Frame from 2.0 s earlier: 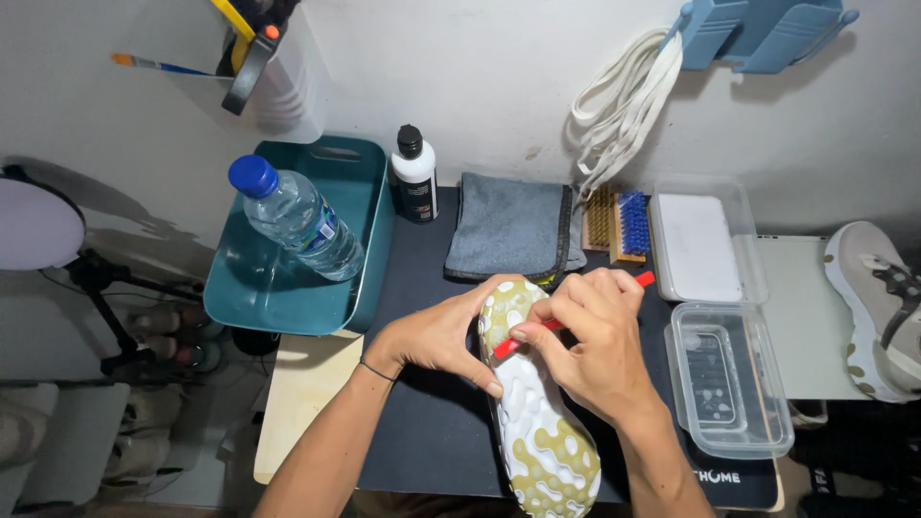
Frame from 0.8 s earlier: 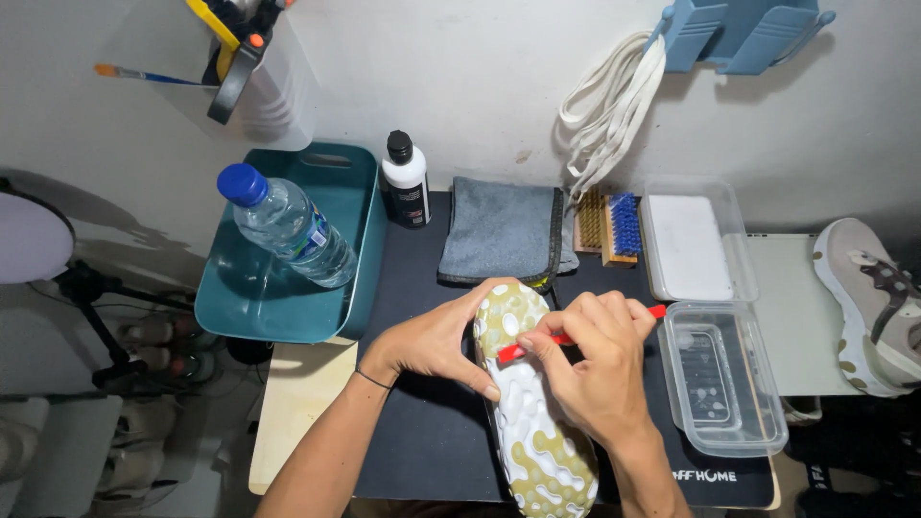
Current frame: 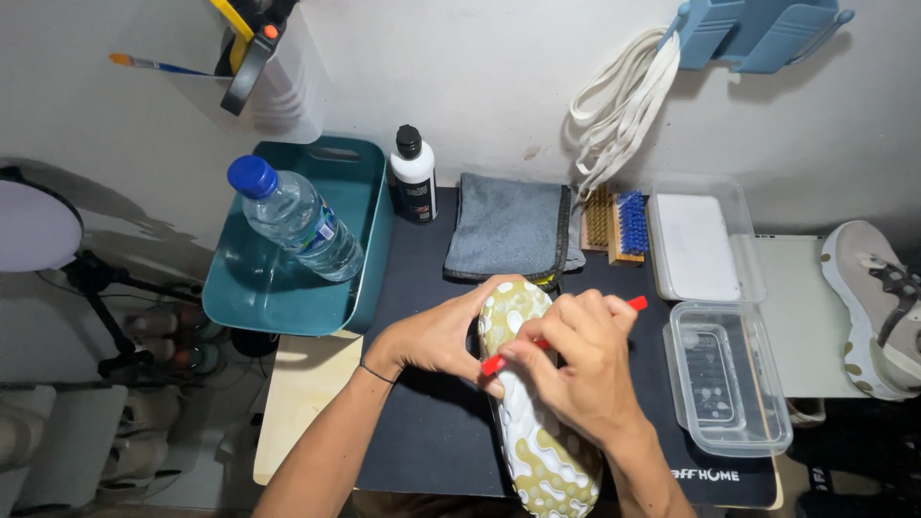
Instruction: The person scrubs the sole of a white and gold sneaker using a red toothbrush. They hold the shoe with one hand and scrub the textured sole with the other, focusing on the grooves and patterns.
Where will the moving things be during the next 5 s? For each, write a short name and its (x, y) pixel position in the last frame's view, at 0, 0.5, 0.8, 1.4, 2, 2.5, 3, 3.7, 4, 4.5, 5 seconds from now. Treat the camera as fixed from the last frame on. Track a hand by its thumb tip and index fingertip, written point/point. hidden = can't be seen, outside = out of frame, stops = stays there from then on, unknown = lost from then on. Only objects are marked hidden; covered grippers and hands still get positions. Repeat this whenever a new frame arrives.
white and gold sneaker: (530, 400) (534, 400) (536, 402) (536, 401) (544, 385) (532, 360) (519, 373) (524, 333) stops
red toothbrush: (563, 335) (558, 302) (560, 285) (581, 286) (612, 299) (564, 311) (561, 333) (540, 349) (547, 333) (541, 342) (539, 344)
left hand: (501, 394)/(526, 285) (503, 397)/(532, 284) (503, 397)/(532, 284) (505, 399)/(534, 285) (498, 398)/(504, 274) (508, 412)/(475, 297) (504, 418)/(493, 325) (501, 399)/(483, 310) (503, 398)/(487, 310) (502, 406)/(487, 319) (501, 403)/(488, 319)
right hand: (504, 340)/(527, 345) (499, 316)/(525, 322) (499, 299)/(528, 301) (512, 297)/(537, 303) (556, 291)/(574, 292) (540, 319)/(530, 316) (513, 347)/(515, 330) (498, 361)/(494, 347) (509, 347)/(496, 332) (502, 350)/(498, 353) (497, 350)/(492, 356)

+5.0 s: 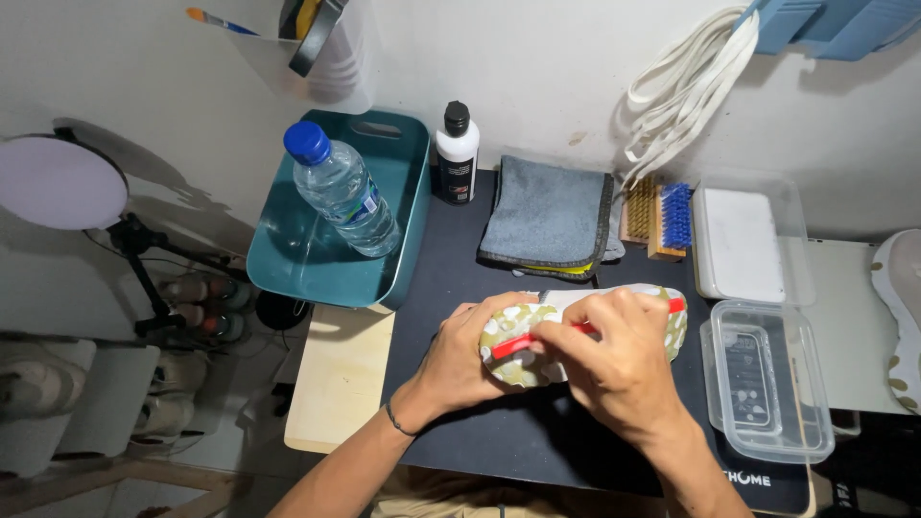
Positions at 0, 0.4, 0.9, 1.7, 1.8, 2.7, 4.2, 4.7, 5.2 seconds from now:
white and gold sneaker: (564, 319) (563, 343) (565, 349) (571, 348) (564, 347) (574, 339) (577, 323) (574, 322) (559, 339)
red toothbrush: (589, 327) (600, 304) (599, 285) (603, 283) (588, 291) (627, 327) (571, 338) (554, 322) (603, 304)
right hand: (544, 330)/(538, 336) (550, 310)/(552, 310) (557, 296)/(559, 299) (556, 298)/(559, 296) (537, 306)/(539, 305) (585, 335)/(578, 311) (536, 329)/(527, 327) (541, 327)/(514, 334) (542, 310)/(555, 306)

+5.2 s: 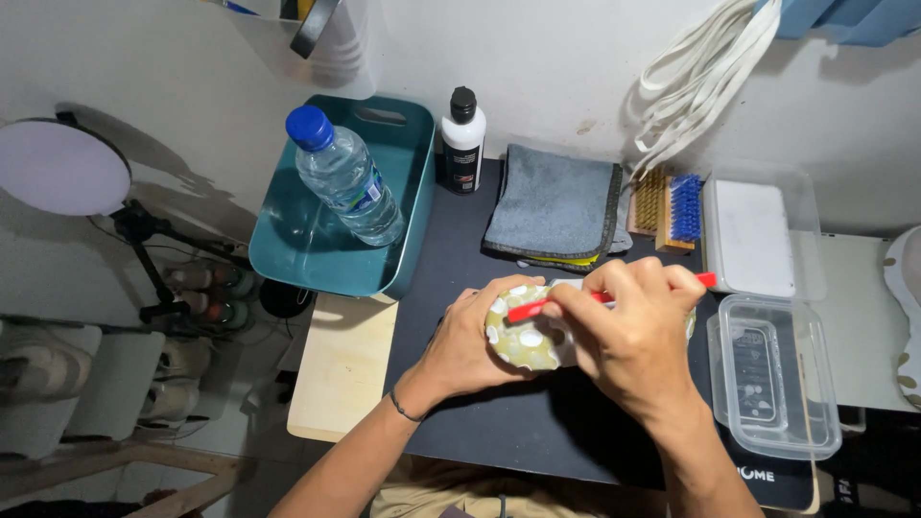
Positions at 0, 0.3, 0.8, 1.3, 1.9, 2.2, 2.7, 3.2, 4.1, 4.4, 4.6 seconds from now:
white and gold sneaker: (564, 331) (573, 325) (577, 319) (584, 306) (593, 308) (592, 308) (588, 328) (588, 327) (584, 327) stops
red toothbrush: (610, 296) (632, 295) (631, 308) (609, 329) (640, 332) (629, 321) (627, 280) (628, 272) (619, 278) (620, 281) (604, 276)
right hand: (547, 302)/(561, 297) (577, 289)/(580, 288) (578, 302)/(580, 304) (551, 331)/(562, 324) (586, 334)/(592, 332) (574, 322)/(582, 323) (574, 289)/(582, 291) (573, 286)/(584, 290) (566, 290)/(576, 294) (567, 294)/(577, 296) (549, 289)/(563, 291)

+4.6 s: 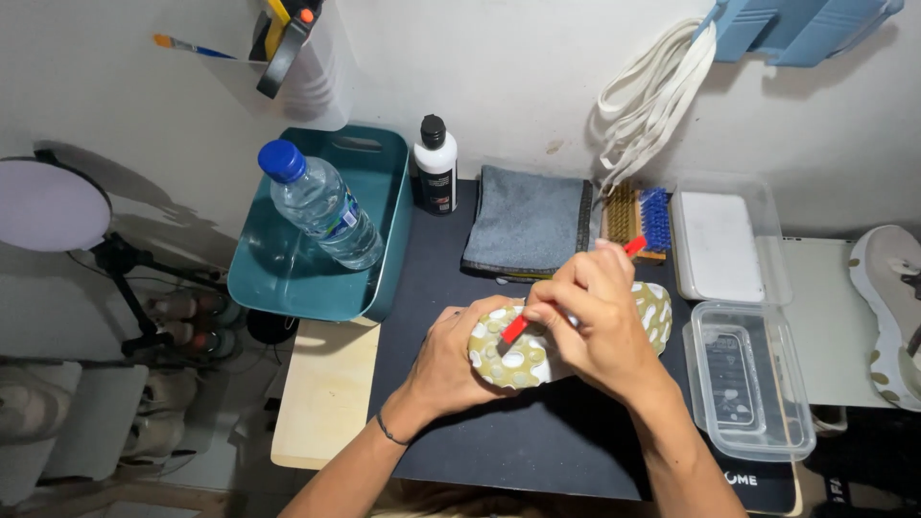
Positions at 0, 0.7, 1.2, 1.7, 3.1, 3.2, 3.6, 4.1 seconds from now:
white and gold sneaker: (554, 342) (559, 335) (558, 325) (560, 322) (561, 332) (566, 323) (554, 339) (559, 324)
red toothbrush: (573, 291) (555, 295) (603, 324) (593, 330) (618, 326) (575, 346) (606, 304) (598, 340)
right hand: (521, 305)/(536, 306) (497, 314)/(512, 309) (541, 322)/(558, 328) (533, 325)/(550, 333) (560, 311)/(572, 323) (517, 353)/(533, 352) (544, 294)/(560, 303) (536, 329)/(553, 338)

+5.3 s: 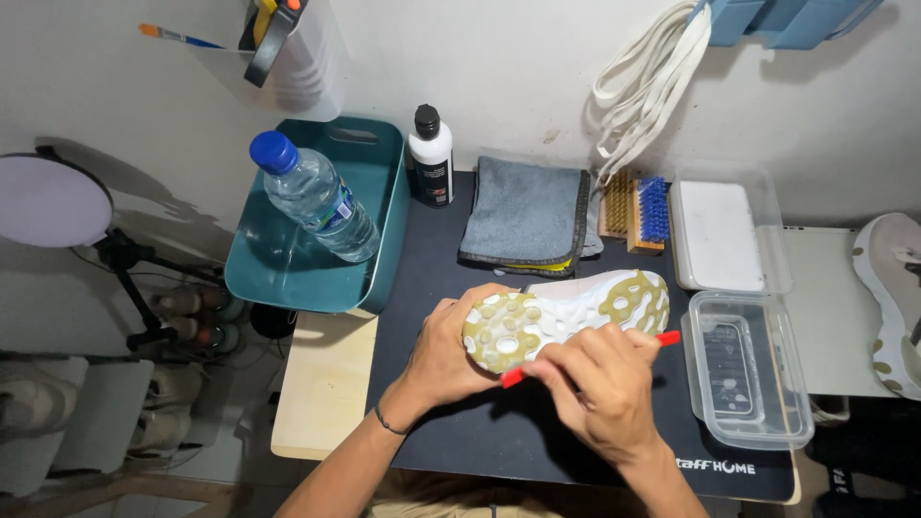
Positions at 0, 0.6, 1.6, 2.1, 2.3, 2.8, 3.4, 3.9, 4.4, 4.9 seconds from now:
red toothbrush: (590, 358) (620, 306) (610, 273) (610, 271) (597, 276) (589, 294) (629, 308) (619, 319) (610, 337) (615, 349)
right hand: (527, 360)/(545, 362) (560, 290)/(575, 304) (557, 277)/(572, 285) (558, 276)/(574, 285) (542, 284)/(558, 290) (528, 306)/(547, 308) (562, 305)/(579, 313) (555, 317)/(577, 324) (545, 340)/(564, 344) (547, 345)/(569, 352)

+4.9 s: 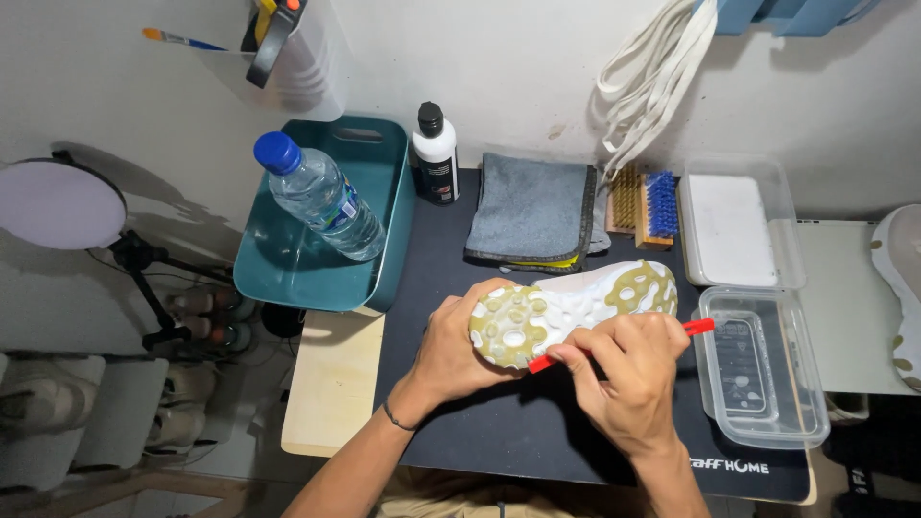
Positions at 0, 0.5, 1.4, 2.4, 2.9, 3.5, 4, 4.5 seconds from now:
white and gold sneaker: (573, 309) (558, 305) (567, 301) (566, 301) (567, 301) (554, 308) (551, 309) (547, 313)
red toothbrush: (620, 345) (588, 318) (542, 300) (532, 264) (551, 264) (572, 278) (565, 275) (550, 268)
left hand: (532, 371)/(511, 291) (529, 368)/(510, 287) (521, 353)/(506, 275) (520, 352)/(502, 281) (522, 353)/(503, 273) (525, 357)/(506, 274) stops
right hand: (551, 342)/(574, 349) (519, 333)/(538, 329) (481, 330)/(498, 321) (473, 287)/(502, 287) (490, 285)/(515, 283) (554, 291)/(542, 283) (534, 284)/(530, 280) (525, 277)/(516, 280)

